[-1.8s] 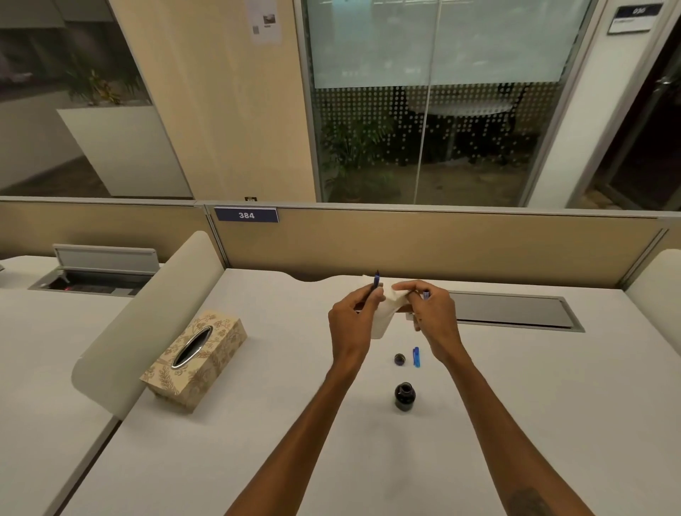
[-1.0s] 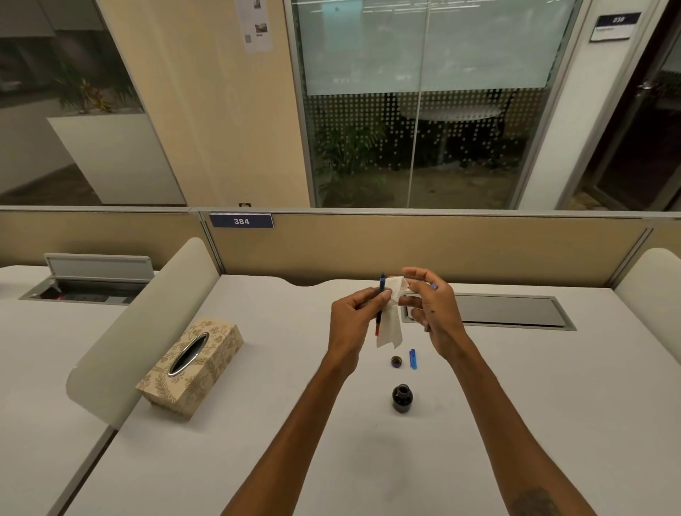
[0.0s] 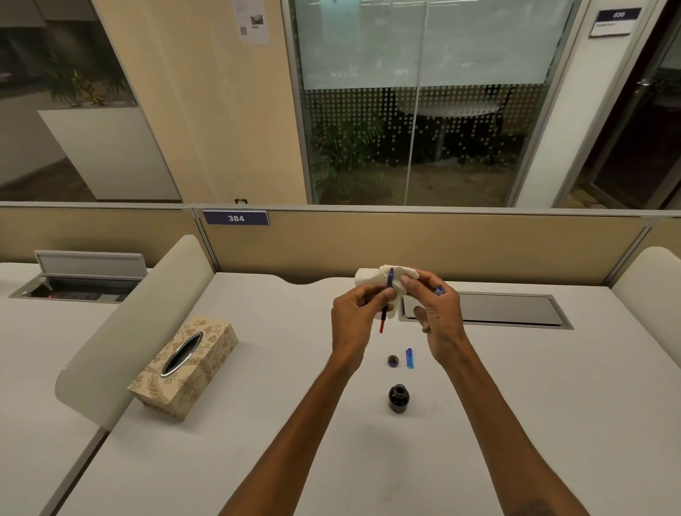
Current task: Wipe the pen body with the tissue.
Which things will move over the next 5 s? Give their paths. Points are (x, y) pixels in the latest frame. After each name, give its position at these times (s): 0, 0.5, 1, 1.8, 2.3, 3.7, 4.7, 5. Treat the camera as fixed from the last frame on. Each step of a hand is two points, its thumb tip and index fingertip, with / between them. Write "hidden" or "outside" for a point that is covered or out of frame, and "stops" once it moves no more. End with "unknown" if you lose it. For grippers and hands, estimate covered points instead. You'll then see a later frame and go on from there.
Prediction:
white tissue: (383, 279) (385, 277) (391, 278) (396, 275) (398, 278) (397, 268) (416, 279) (413, 277)
blue fountain pen nib section with ink converter: (387, 296) (395, 300) (399, 305) (397, 307) (400, 305) (400, 292) (406, 300) (408, 303)
silver-blue pen barrel: (439, 291) (435, 292) (439, 290) (446, 292) (440, 286) (444, 282) (461, 283) (457, 286)
left hand: (389, 293)/(385, 284) (400, 293)/(396, 283) (403, 293)/(405, 285) (411, 288)/(404, 286) (404, 286)/(414, 289) (408, 283)/(402, 276) (416, 286)/(413, 278) (419, 289)/(413, 278)
right hand: (407, 279)/(405, 274) (408, 279)/(398, 271) (412, 279)/(397, 274) (415, 278)/(409, 274) (410, 277)/(401, 273) (415, 267)/(407, 265) (424, 274)/(422, 274) (423, 275)/(421, 273)

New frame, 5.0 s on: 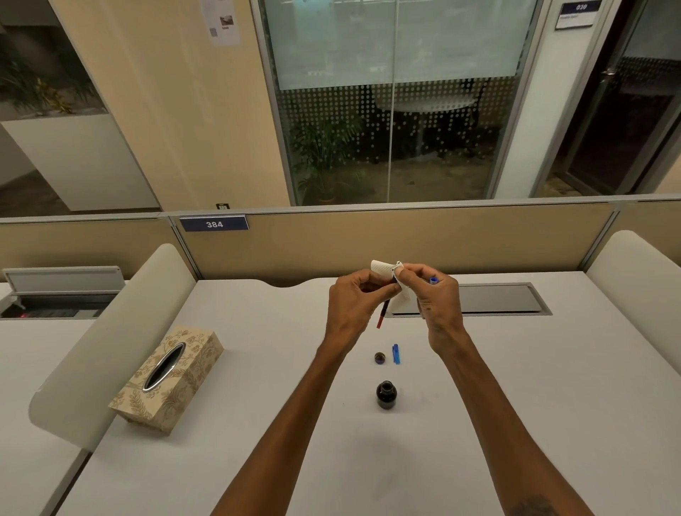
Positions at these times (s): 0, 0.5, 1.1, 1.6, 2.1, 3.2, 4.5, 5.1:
white tissue: (389, 275) (393, 280) (398, 274) (384, 283) (359, 287) (365, 288) (370, 291) (373, 293)
blue fountain pen nib section with ink converter: (386, 301) (384, 306) (382, 298) (395, 300) (370, 284) (372, 284) (367, 277) (372, 281)
silver-blue pen barrel: (433, 281) (435, 285) (448, 285) (436, 294) (414, 324) (399, 309) (398, 292) (404, 300)
left hand: (396, 286)/(390, 275) (393, 290)/(391, 286) (389, 289)/(383, 281) (397, 292)/(399, 286) (369, 278)/(368, 278) (370, 280)/(369, 280) (374, 279)/(369, 283) (380, 282)/(373, 286)
right hand: (399, 272)/(398, 270) (400, 278)/(399, 277) (419, 270)/(416, 269) (402, 278)/(401, 280) (402, 309)/(394, 308) (399, 310)/(399, 302) (420, 294)/(411, 303) (421, 295)/(409, 312)

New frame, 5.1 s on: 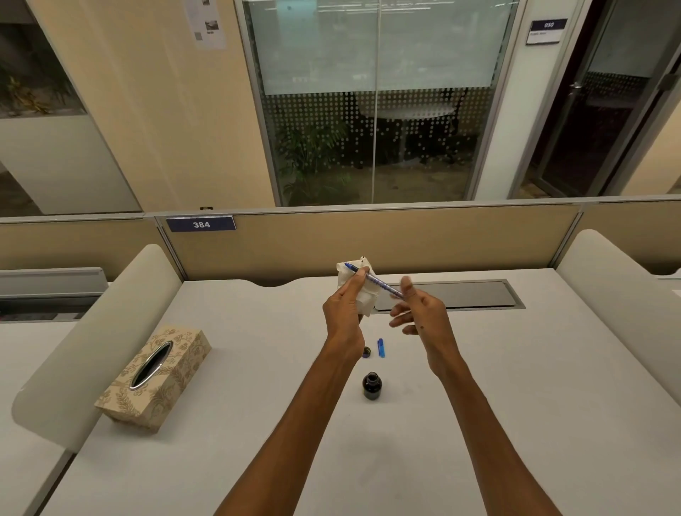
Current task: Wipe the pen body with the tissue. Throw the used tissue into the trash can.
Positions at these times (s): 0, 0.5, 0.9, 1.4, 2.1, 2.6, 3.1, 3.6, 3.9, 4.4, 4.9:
white tissue: (359, 284) (360, 286) (360, 285) (367, 284) (363, 293) (349, 326) (344, 348) (344, 347) (347, 335) (346, 323) (327, 330)
blue fountain pen nib section with ink converter: (358, 271) (359, 272) (361, 271) (365, 269) (389, 275) (399, 362) (386, 382) stops
silver-blue pen barrel: (386, 287) (389, 294) (388, 291) (387, 285) (395, 299) (401, 384) (391, 399) (392, 404) stops
left hand: (365, 273)/(359, 278) (367, 275)/(362, 278) (368, 274)/(364, 277) (373, 273)/(369, 274) (370, 294)/(367, 287) (352, 331)/(351, 321) (344, 350)/(341, 342) (345, 348)/(338, 339) (349, 334)/(341, 326) (351, 323)/(343, 314) (327, 320)/(315, 307)
right hand: (403, 284)/(392, 301) (386, 295)/(392, 294) (385, 292)/(390, 292) (391, 288)/(392, 290) (396, 309)/(397, 303) (399, 390)/(401, 387) (395, 410)/(392, 410) (389, 403)/(396, 403) (395, 350)/(390, 351) (357, 320)/(353, 312) (339, 323)/(341, 316)

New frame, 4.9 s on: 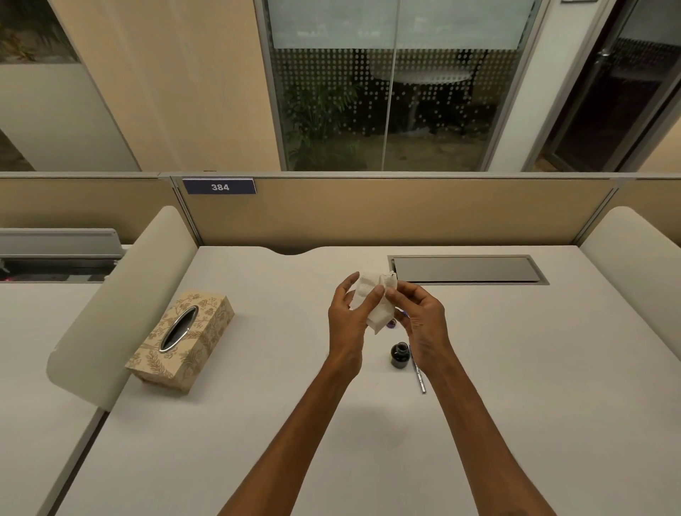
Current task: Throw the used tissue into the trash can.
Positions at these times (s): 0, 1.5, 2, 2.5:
white tissue: (376, 299) (353, 426) outside outside
left hand: (378, 289)/(362, 276) (350, 421)/(346, 392) outside/(213, 503) outside
right hand: (388, 293)/(388, 286) (378, 401)/(361, 396) outside/(238, 500) outside

